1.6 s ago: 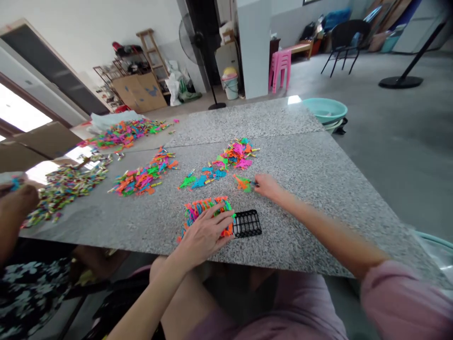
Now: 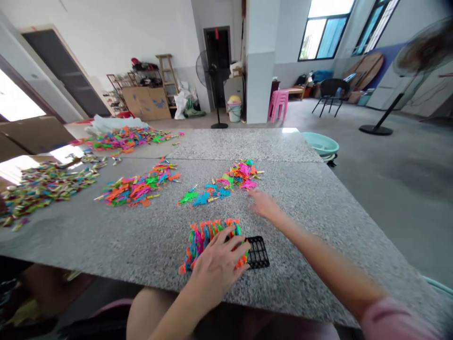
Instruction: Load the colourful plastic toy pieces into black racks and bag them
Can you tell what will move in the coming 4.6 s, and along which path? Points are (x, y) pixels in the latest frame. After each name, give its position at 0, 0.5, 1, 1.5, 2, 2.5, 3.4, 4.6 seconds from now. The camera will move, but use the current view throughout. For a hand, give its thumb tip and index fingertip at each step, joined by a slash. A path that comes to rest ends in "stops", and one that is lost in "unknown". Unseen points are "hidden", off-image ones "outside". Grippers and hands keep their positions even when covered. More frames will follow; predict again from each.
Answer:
pink toy bunch: (248, 185) (250, 208) (261, 224) (260, 230) (244, 231) (246, 230) (246, 230) hidden
green and orange toy bunch: hidden hidden (248, 186) (248, 186) (248, 186) (249, 198) (280, 242) (246, 257)
right hand: (252, 209)/(246, 203) (255, 203)/(250, 201) (248, 235)/(246, 225) (246, 240)/(244, 235) (236, 236)/(233, 235) (248, 213)/(243, 210) (259, 259)/(259, 255) (232, 180)/(228, 179)

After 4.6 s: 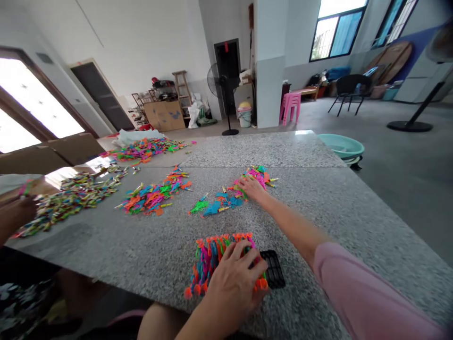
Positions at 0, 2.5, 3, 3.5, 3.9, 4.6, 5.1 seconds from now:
pink toy bunch: (259, 178) hidden (270, 196) (282, 275) (271, 272) (264, 274) (264, 274)
blue and orange toy bunch: hidden hidden hidden hidden hidden (267, 179) (286, 193)
left hand: (270, 292)/(267, 273) (261, 287)/(264, 274) (267, 284)/(268, 273) (268, 283)/(270, 267) (264, 278)/(270, 256) (266, 281)/(269, 266) (266, 280)/(270, 265)

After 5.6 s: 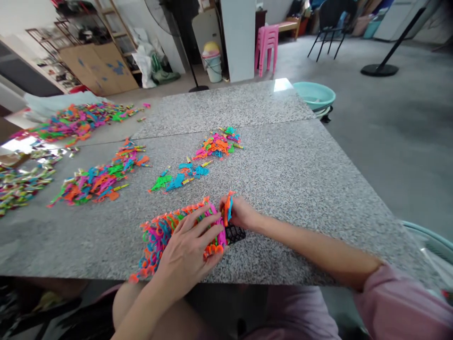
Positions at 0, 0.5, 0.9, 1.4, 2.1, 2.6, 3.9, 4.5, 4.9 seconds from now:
black plastic rack: (198, 241) (193, 243) (192, 241) (194, 242) (190, 241) (184, 244) (190, 242) (183, 244) (182, 246)
blue and orange toy bunch: (235, 180) (220, 210) (220, 208) (220, 208) hidden hidden hidden hidden hidden
blue toy bunch: (198, 171) (198, 171) (190, 172) (256, 217) (226, 232) (218, 234) (218, 234) hidden hidden
blue and orange toy bunch: hidden hidden hidden (189, 170) (189, 170) (187, 180) hidden (212, 208) (212, 208)
left hand: (219, 245)/(226, 229) (221, 245)/(227, 231) (223, 252)/(227, 235) (222, 245)/(227, 232) (226, 244)/(232, 228) (216, 245)/(225, 231) (213, 241)/(223, 226) (216, 250)/(225, 231) (230, 257)/(228, 224)

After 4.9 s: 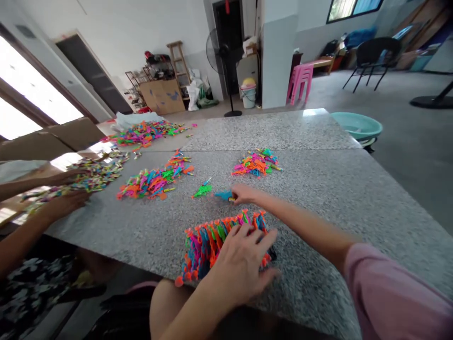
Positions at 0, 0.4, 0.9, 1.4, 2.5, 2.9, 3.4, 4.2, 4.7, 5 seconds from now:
black plastic rack: (231, 251) (234, 246) (233, 246) (229, 249) (227, 247) (226, 248) (226, 253) (224, 246) stops
blue toy bunch: (224, 195) (289, 236) (270, 246) (264, 239) (270, 238) (264, 240) (260, 242) (254, 245) hidden hidden
green toy bunch: (203, 190) (203, 190) (203, 190) (203, 190) (203, 190) (203, 190) (200, 191) (276, 217) (253, 219) (250, 215)
left hand: (279, 275)/(277, 240) (270, 250)/(270, 235) (273, 253)/(275, 231) (266, 248)/(271, 227) (262, 245)/(263, 216) (265, 249)/(269, 220) (273, 252)/(267, 240) (252, 256)/(257, 241) (251, 251)/(260, 239) (248, 254)/(261, 238)
right hand: (235, 206)/(236, 203) (273, 255)/(274, 252) (268, 255)/(265, 251) (263, 253)/(261, 245) (267, 252)/(268, 251) (263, 249)/(260, 247) (219, 184)/(210, 184) (259, 228)/(260, 221) (245, 228)/(244, 231) (252, 205)/(247, 201)

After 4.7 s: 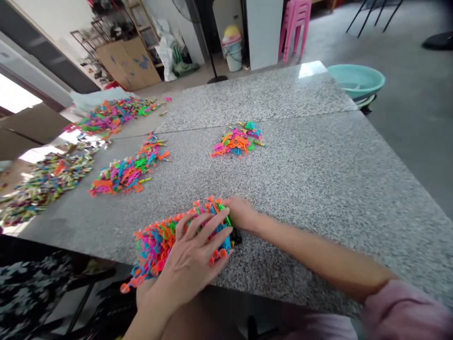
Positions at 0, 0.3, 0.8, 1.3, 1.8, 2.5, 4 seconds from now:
black plastic rack: (190, 246) (188, 247) (184, 248) (187, 253) (187, 254) (182, 253) (180, 250)
orange toy bunch: (241, 144) (241, 144) (241, 147) (251, 198) (238, 222) (230, 227) (220, 243)
green and pink toy bunch: hidden hidden hidden (252, 159) (252, 159) (252, 159) (219, 214)
left hand: (223, 247)/(233, 233) (220, 249)/(234, 231) (224, 251)/(233, 231) (231, 252)/(235, 225) (230, 255)/(233, 223) (235, 255)/(230, 218) (217, 252)/(224, 232)
right hand: (224, 216)/(223, 219) (232, 191)/(226, 187) (248, 144)/(245, 147) (247, 204)/(248, 191) (240, 234)/(237, 221) (231, 239)/(225, 219) (223, 217)/(216, 213)

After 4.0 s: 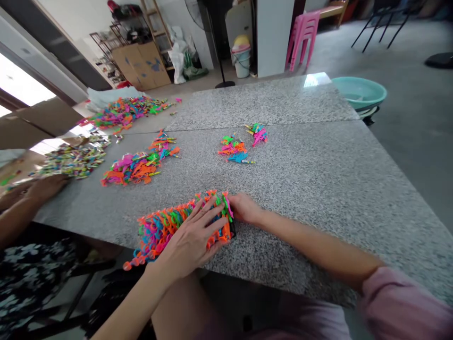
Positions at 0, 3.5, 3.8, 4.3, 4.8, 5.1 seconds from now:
black plastic rack: (190, 232) (261, 247) (267, 243) (291, 286) stops
clear plastic bag: hidden (412, 327) (411, 336) outside outside outside
left hand: (222, 238)/(230, 220) (240, 230)/(246, 224) (240, 227)/(249, 221) outside/(366, 279) outside (411, 197)/(384, 201)
right hand: (228, 210)/(221, 206) (415, 304)/(439, 322) (400, 283)/(404, 288) outside outside unknown

